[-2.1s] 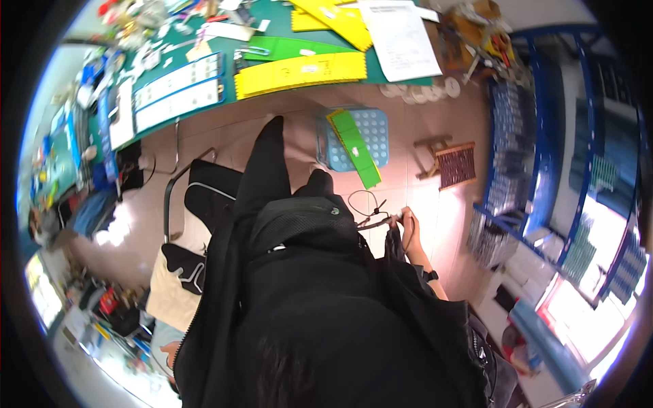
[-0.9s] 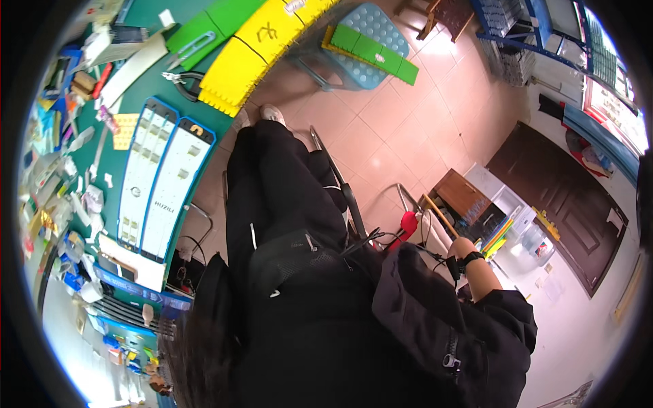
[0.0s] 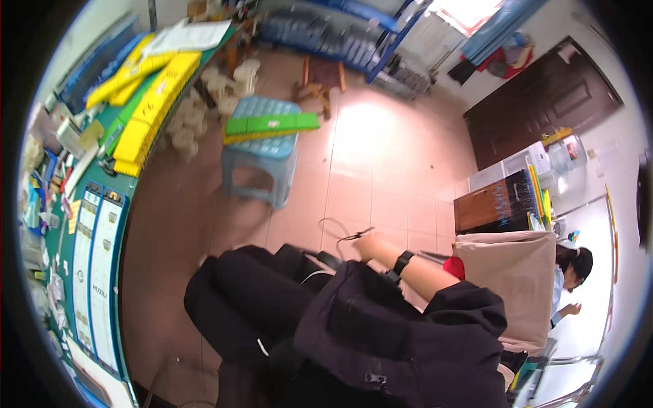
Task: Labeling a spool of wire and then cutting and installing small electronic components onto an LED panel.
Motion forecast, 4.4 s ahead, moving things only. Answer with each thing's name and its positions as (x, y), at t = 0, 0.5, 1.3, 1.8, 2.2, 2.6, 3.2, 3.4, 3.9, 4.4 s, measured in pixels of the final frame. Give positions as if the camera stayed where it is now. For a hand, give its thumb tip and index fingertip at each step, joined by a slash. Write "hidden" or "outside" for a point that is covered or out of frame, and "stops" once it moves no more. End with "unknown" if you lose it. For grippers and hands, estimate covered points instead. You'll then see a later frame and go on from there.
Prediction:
black chair with metal armrests: (311, 265) (298, 266) (205, 227) (205, 221) (218, 224) hidden hidden hidden hidden hidden
left hand: (191, 379)/(194, 375) outside/(183, 400) (153, 401)/(154, 389) (156, 399)/(155, 378) (152, 405)/(150, 388) outside/(127, 406) (102, 382)/(96, 390) unknown
right hand: (363, 261)/(357, 247) (325, 253)/(333, 245) (212, 209)/(208, 191) (219, 210)/(212, 205) (228, 205)/(223, 202) (234, 208)/(226, 193) (214, 180)/(217, 173) (213, 181)/(216, 174) (202, 192)/(195, 178) (185, 193)/(182, 188)

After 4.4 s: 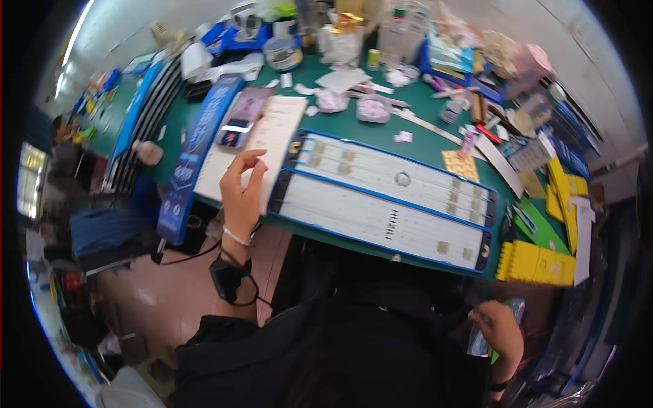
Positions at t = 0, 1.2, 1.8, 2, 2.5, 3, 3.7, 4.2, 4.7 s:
thin fishing line with two hooks: hidden (524, 270) (568, 328) hidden (553, 322) (552, 339) (535, 341) (542, 286) (521, 287)
left hand: (261, 164)/(263, 155) (269, 157)/(273, 144) (502, 328)/(540, 276) (501, 351)/(503, 346) (503, 303)/(494, 308) (499, 308)/(498, 309) (499, 342)/(497, 338) (482, 251)/(479, 192) (454, 257)/(434, 277)
right hand: (472, 320)/(476, 316) (515, 274)/(519, 269) (573, 330)/(575, 326) unknown

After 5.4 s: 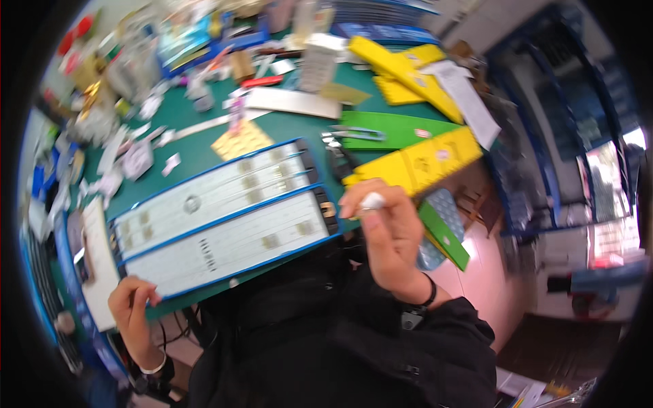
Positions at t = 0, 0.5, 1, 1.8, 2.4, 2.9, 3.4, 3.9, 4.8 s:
thin fishing line with two hooks: (260, 265) (182, 299) (181, 318) (178, 317) (183, 313) (200, 255) (273, 217) (281, 216) (225, 238)
left hand: (146, 284)/(151, 291) (119, 291)/(122, 289) (145, 299)/(136, 293) (143, 295)/(125, 291) (145, 293)/(131, 296) (172, 265)/(163, 261) (242, 234)/(231, 220) (253, 230)/(235, 216) (191, 278)/(170, 242)
right hand: (361, 216)/(359, 206) (254, 258)/(245, 255) (221, 286)/(215, 283) (220, 277)/(213, 277) (220, 276)/(214, 276) (249, 243)/(238, 237) (306, 209)/(306, 199) (305, 213)/(308, 205) (278, 211)/(269, 203)

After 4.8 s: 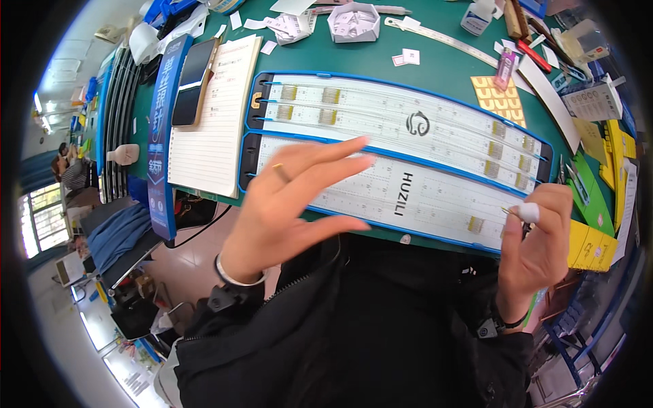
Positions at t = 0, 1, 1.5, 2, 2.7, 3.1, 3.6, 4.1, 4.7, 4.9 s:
thin fishing line with two hooks: (428, 194) (362, 212) (331, 222) (335, 192) (341, 192) (404, 167) (463, 186) (470, 199) (464, 189) (468, 192)
left hand: (353, 213)/(361, 159) (257, 181)/(257, 169) (241, 151)/(235, 148) (242, 146)/(216, 137) (246, 149)/(226, 142) (246, 146)/(241, 137) (409, 169)/(409, 147) (450, 190)/(453, 170) (440, 186)/(434, 164) (443, 189)/(439, 165)
right hand: (507, 213)/(518, 207) (530, 232)/(543, 216) (448, 220)/(455, 210) (451, 220)/(456, 211) (449, 222)/(456, 210) (450, 192)/(465, 185) (499, 201)/(509, 199) (528, 214)/(548, 190) (548, 205)/(574, 190) (548, 203)/(572, 187)

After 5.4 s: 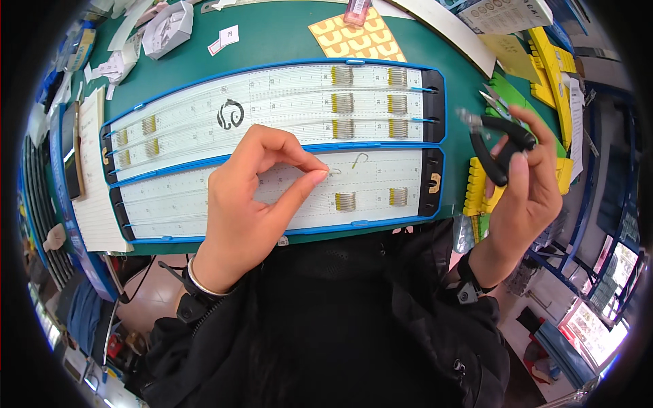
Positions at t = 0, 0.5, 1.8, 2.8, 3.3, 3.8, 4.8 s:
black-handled pliers: (498, 141) (459, 143) (456, 163) (412, 187) (409, 181) (410, 181) (405, 176)
thin fishing line with two hooks: (340, 169) (343, 172) (341, 172) (326, 179) (332, 177) (331, 185) (336, 186)
left hand: (312, 173)/(294, 155) (316, 175)/(302, 159) (311, 177)/(304, 158) (238, 155)/(198, 149) (303, 225)/(285, 252) (290, 231)/(315, 198) (320, 246)/(316, 194)
right hand: (521, 148)/(510, 157) (447, 185)/(485, 121) (435, 177)/(481, 162) (409, 195)/(439, 189) (402, 205)/(432, 183) (405, 187)/(427, 183) (416, 192)/(431, 192)

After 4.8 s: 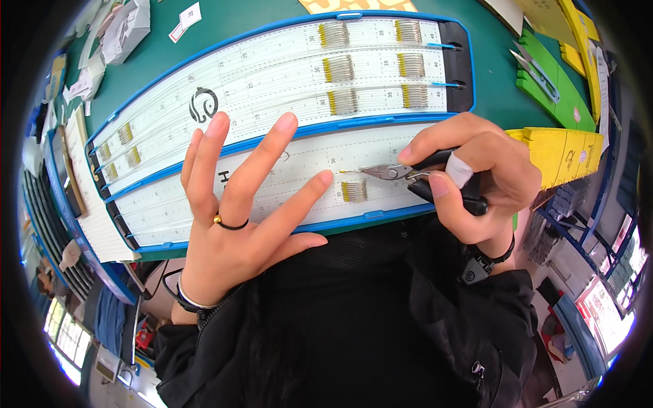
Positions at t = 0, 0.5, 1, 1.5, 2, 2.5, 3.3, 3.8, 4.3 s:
black-handled pliers: (422, 175) (422, 175) (428, 186) (426, 186) (429, 189) (428, 188) (459, 174) (482, 158) (470, 166)
thin fishing line with two hooks: (339, 171) (341, 171) (349, 170) (349, 170) (349, 170) (349, 170) (285, 162) (381, 153) (404, 163)
left hand: (327, 241)/(317, 181) (318, 236)/(310, 183) (316, 234)/(316, 193) (312, 233)/(316, 193) (313, 233)/(315, 195) (312, 233)/(307, 188) (260, 167)/(254, 157) (341, 161)/(360, 147) (366, 165)/(382, 166)
right hand: (437, 176)/(456, 178) (428, 177)/(460, 179) (430, 196)/(464, 184) (436, 197)/(466, 196) (442, 195)/(465, 189) (426, 197)/(460, 187) (479, 167)/(493, 165) (468, 167)/(513, 149) (465, 169)/(502, 158)

